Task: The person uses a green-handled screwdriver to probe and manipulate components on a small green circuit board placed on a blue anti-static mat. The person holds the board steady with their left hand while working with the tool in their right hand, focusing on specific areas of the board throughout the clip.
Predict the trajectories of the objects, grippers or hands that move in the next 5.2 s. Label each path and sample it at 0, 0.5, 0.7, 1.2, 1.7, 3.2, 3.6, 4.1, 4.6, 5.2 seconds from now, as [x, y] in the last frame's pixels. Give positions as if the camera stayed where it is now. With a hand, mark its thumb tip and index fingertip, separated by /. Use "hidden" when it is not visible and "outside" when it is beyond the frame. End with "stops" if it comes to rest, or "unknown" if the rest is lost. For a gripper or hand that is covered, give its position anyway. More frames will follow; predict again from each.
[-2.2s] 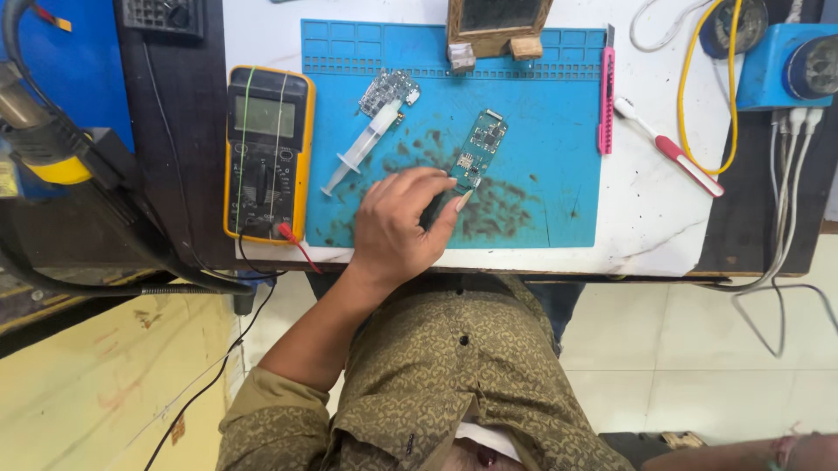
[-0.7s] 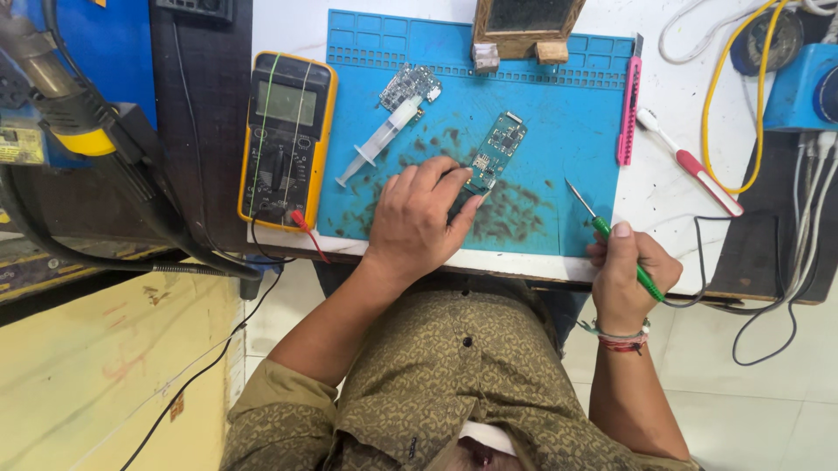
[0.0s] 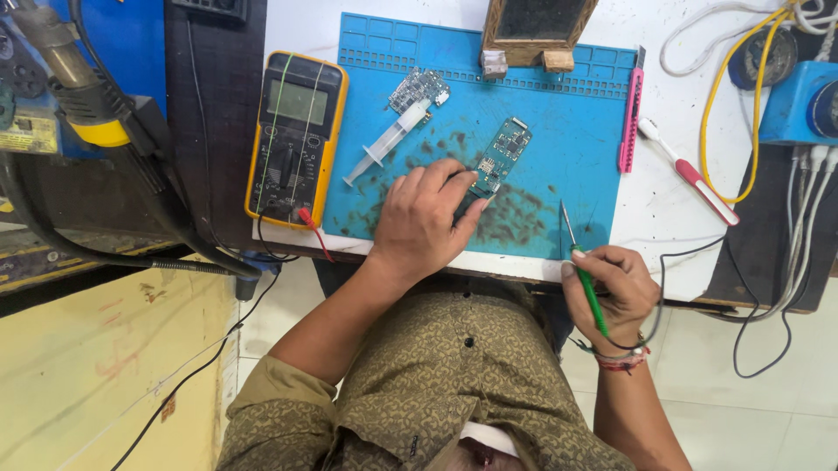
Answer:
green-handled corded tool with metal tip: [583, 271] [594, 250] [580, 237] [554, 240] [552, 237] [577, 220] [588, 192] [583, 189] stops
right hand: [573, 266]/[581, 255] [578, 242]/[585, 229] [573, 229]/[572, 217] [547, 235]/[552, 229] [542, 234]/[548, 226] [585, 215]/[578, 207] [578, 187]/[586, 179] stops

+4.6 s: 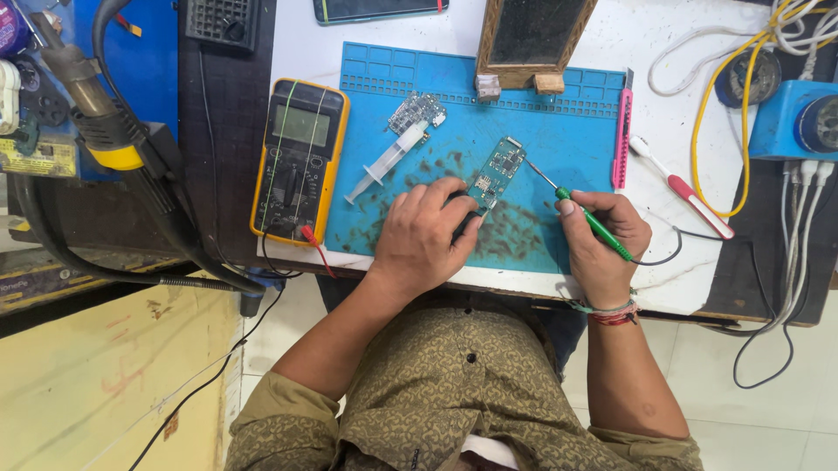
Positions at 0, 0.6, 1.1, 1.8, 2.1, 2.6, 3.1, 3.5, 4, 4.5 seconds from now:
green-handled corded tool with metal tip: [576, 207] [577, 204] [577, 207] [655, 188] [730, 158] [702, 179] [684, 225] [691, 179] [579, 246] [559, 250]
left hand: [476, 223]/[471, 208] [478, 223]/[472, 207] [477, 223]/[471, 207] [517, 272]/[519, 241] [625, 341]/[615, 237] [632, 379]/[654, 334] [627, 343]/[624, 275] [609, 358]/[609, 295] [473, 233]/[475, 211] [477, 239]/[484, 214]
right hand: [568, 204]/[575, 196] [567, 204]/[575, 194] [568, 204]/[574, 195] [687, 194]/[657, 168] [770, 215]/[738, 157] [767, 223]/[733, 222] [718, 305]/[693, 233] [738, 225]/[715, 174] [568, 240]/[572, 230] [548, 246]/[554, 240]

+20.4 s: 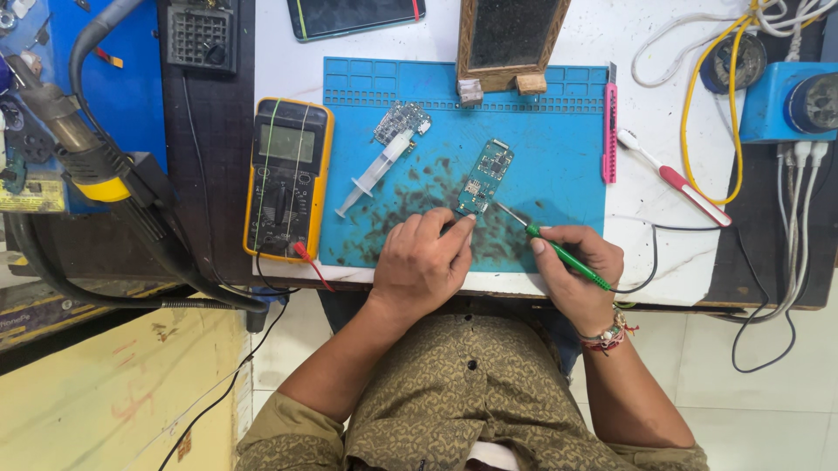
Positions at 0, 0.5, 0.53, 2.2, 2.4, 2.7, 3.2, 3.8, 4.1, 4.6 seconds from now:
green-handled corded tool with metal tip: [551, 243] [550, 244] [550, 244] [548, 249] [548, 249] [553, 248] [526, 266] stops
right hand: [540, 242]/[544, 234] [539, 242]/[544, 234] [539, 242]/[544, 234] [537, 245]/[541, 237] [538, 244]/[543, 235] [542, 252]/[548, 238] [525, 272]/[528, 261] stops

